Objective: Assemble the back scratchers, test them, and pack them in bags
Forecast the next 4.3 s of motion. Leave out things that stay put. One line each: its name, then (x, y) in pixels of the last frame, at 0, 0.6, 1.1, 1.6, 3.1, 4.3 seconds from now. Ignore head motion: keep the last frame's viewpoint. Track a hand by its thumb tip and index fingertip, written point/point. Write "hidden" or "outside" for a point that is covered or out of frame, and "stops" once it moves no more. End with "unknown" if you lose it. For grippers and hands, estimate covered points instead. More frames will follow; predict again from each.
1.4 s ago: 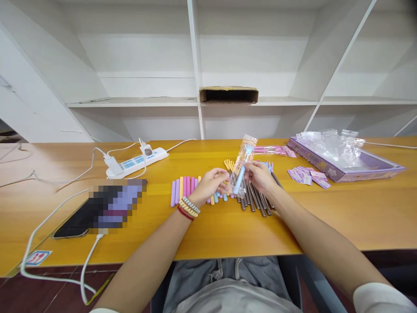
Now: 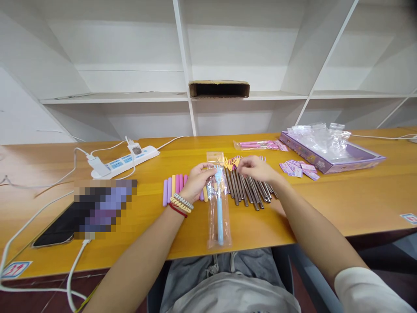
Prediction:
clear bag with blue back scratcher: (218, 200) (217, 204) (218, 215) (219, 222) stops
small pink and purple label card: hidden hidden (233, 167) (235, 164) (237, 159) (234, 165)
left hand: (219, 170)/(214, 168) (218, 173)/(207, 160) (224, 179)/(214, 162) (229, 186)/(221, 164) (230, 186)/(225, 167) (230, 186)/(226, 167)
right hand: (240, 172)/(240, 174) (280, 165)/(289, 166) (230, 175)/(229, 173) (232, 166)/(231, 165) (237, 160)/(236, 158) (236, 163)/(236, 160)

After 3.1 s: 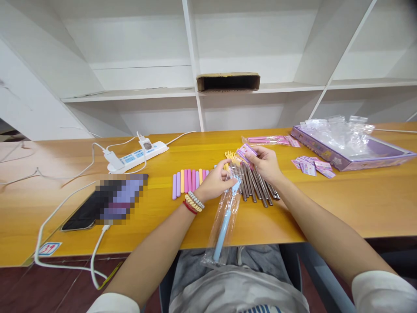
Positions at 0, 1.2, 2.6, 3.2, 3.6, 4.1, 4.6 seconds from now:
small pink and purple label card: (246, 154) (242, 160) (240, 166) stops
right hand: (246, 155)/(245, 153) (245, 158)/(245, 155) (244, 159)/(243, 154) (244, 162)/(240, 160) (239, 166)/(238, 166) (239, 160)/(237, 161) (237, 167)/(237, 163)

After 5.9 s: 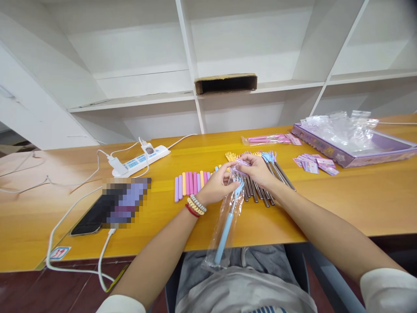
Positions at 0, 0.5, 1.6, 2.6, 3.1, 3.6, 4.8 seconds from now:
clear bag with blue back scratcher: (228, 215) (230, 217) (225, 210) (260, 138) (263, 138) hidden (269, 139)
small pink and purple label card: (240, 164) (239, 166) (235, 161) (283, 121) hidden hidden (295, 139)
left hand: (241, 183)/(239, 165) (241, 185)/(240, 166) (234, 176)/(228, 157) (219, 159)/(214, 153) (220, 162)/(217, 157) (222, 163)/(219, 160) (220, 172)/(217, 165)
right hand: (238, 168)/(238, 164) (240, 170)/(238, 165) (242, 167)/(237, 155) (263, 135)/(266, 140) (270, 130)/(268, 134) unknown

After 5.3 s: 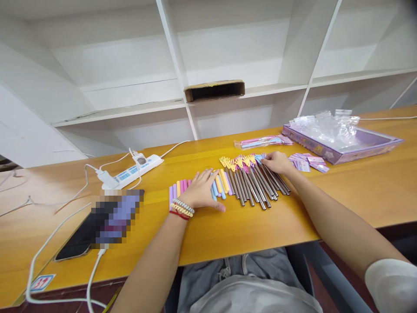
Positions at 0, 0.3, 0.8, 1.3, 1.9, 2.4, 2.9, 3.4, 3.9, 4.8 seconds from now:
metal scratcher rod with blue claw: hidden (275, 174) (275, 174) (275, 173) (274, 170) (272, 167) (265, 168) (262, 170) stops
light blue handle grip: (213, 190) (213, 190) (213, 190) (213, 190) (213, 190) (213, 190) (213, 190) (213, 190) (209, 187) (199, 163)
right hand: (263, 160)/(267, 165) (263, 163)/(270, 167) (262, 165)/(270, 170) (264, 163)/(269, 168) (267, 158)/(268, 163) (268, 152)/(268, 161) (258, 152)/(263, 163) (254, 155)/(260, 166) (253, 155)/(259, 167) (255, 153)/(257, 164)

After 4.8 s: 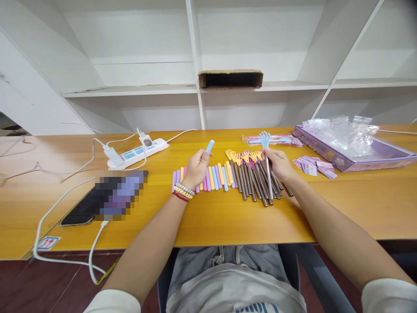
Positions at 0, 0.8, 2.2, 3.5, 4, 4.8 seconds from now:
metal scratcher rod with blue claw: (268, 168) (264, 157) (259, 154) (254, 160) (249, 157) (250, 161)
light blue handle grip: (208, 150) (214, 158) (222, 169) (216, 174) (212, 169) (212, 172)
left hand: (209, 152)/(211, 158) (217, 161)/(215, 157) (225, 169)/(227, 165) (226, 172)/(228, 169) (223, 167)/(222, 167) (222, 171)/(220, 173)
right hand: (264, 149)/(264, 161) (269, 145)/(267, 151) (268, 149)/(264, 151) (267, 146)/(257, 157) (275, 142)/(268, 147) (261, 153)/(265, 155)

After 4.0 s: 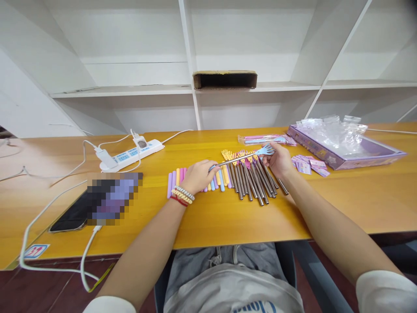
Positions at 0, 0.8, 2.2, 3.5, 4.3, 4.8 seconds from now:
metal scratcher rod with blue claw: (244, 157) (246, 161) (245, 161) (247, 170) (259, 152) (260, 154)
light blue handle grip: (208, 170) (208, 173) (207, 166) (224, 174) (235, 147) (236, 150)
black smartphone: (76, 212) (76, 212) (76, 212) (76, 212) (86, 205) (83, 202)
left hand: (219, 168)/(218, 168) (218, 172)/(216, 174) (208, 169)/(209, 165) (224, 175)/(222, 175) (80, 220)/(73, 205) (60, 246)/(58, 223)
right hand: (269, 142)/(263, 147) (256, 153)/(260, 154) (263, 158)/(263, 154) (243, 172)/(244, 171) (260, 153)/(264, 152) (262, 153)/(264, 154)

